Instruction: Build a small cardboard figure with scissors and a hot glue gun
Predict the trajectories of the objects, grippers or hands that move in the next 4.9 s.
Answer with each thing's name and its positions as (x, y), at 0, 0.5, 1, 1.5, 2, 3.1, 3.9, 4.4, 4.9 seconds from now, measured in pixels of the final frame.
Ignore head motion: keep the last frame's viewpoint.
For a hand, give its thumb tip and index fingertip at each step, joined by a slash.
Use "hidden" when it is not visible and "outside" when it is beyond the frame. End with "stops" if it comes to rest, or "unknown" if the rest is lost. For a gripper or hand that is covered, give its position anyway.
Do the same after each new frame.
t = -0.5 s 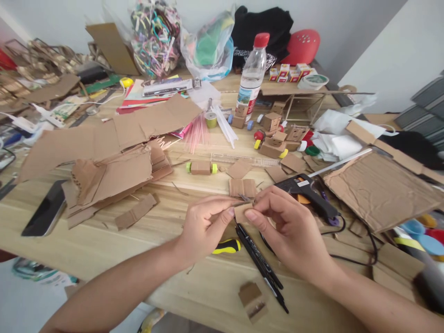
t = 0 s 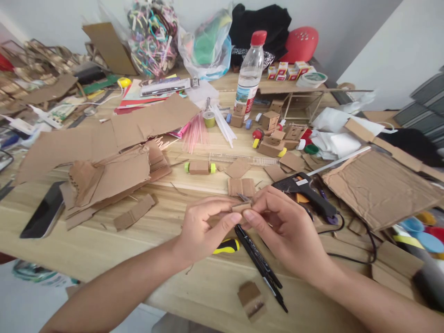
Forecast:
small folded cardboard piece: (241, 210) (229, 203) (234, 201) (233, 203) (237, 203) (239, 211) stops
left hand: (244, 210)/(244, 225) (237, 193)/(227, 212) (242, 195)/(236, 209) (232, 195)/(233, 206) (237, 197)/(236, 210) (247, 203)/(237, 214) (247, 205)/(220, 220) (245, 203)/(222, 220) (255, 208)/(234, 218)
right hand: (244, 205)/(251, 226) (230, 209)/(234, 215) (234, 205)/(243, 218) (225, 205)/(245, 224) (230, 204)/(247, 225) (230, 217)/(242, 227) (233, 213)/(256, 232) (236, 215)/(253, 240) (240, 215)/(251, 240)

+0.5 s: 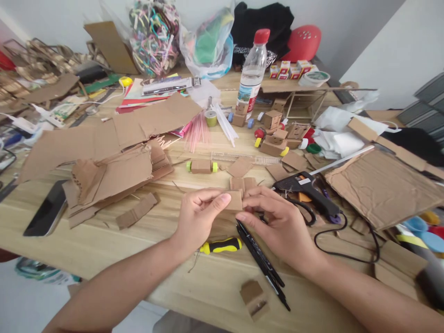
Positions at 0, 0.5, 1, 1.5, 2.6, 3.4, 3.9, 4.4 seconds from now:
small folded cardboard piece: (232, 202) (237, 200) (236, 201) (240, 201) (242, 210) stops
left hand: (241, 191)/(230, 210) (245, 193)/(239, 208) (235, 194)/(236, 205) (240, 195)/(239, 208) (250, 202)/(240, 213) (251, 203)/(223, 218) (250, 202)/(225, 219) (259, 207)/(237, 216)
right hand: (233, 208)/(237, 213) (237, 204)/(246, 217) (228, 204)/(248, 222) (233, 202)/(250, 224) (232, 215)/(245, 225) (236, 211)/(259, 231) (239, 214)/(256, 238) (243, 214)/(255, 238)

